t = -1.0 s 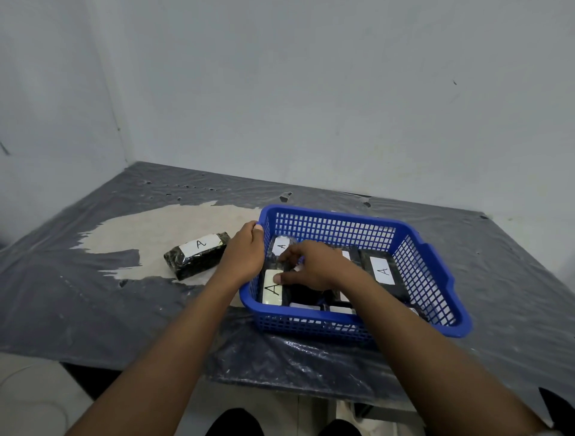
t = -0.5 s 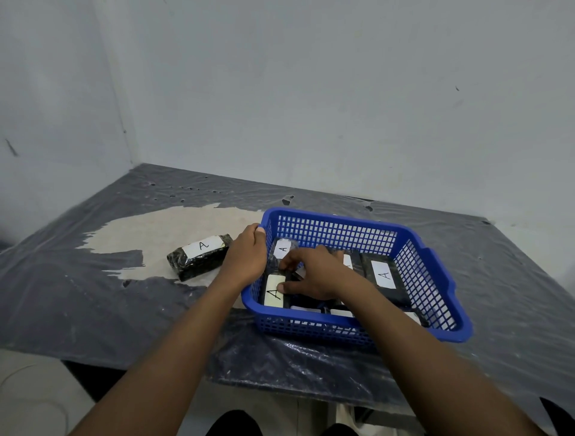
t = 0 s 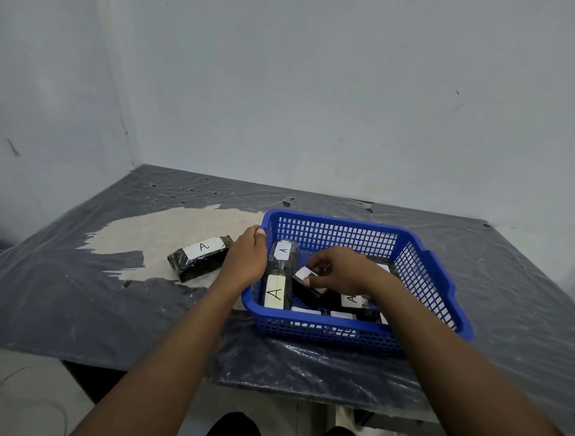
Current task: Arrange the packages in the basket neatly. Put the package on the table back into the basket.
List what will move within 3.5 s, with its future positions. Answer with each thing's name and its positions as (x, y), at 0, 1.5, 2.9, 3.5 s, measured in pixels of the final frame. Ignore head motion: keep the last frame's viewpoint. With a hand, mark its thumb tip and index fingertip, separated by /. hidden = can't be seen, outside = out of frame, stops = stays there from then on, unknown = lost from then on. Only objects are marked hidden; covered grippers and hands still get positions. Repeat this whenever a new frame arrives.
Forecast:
long dark wrapped package labeled A: (200, 257) (213, 228) (313, 258) (310, 257)
left hand: (261, 225)/(267, 228) (224, 242)/(198, 227) (267, 217)/(264, 214) (267, 217)/(264, 212)
right hand: (303, 281)/(307, 266) (244, 300)/(265, 305) (333, 243)/(299, 236) (311, 271)/(310, 239)

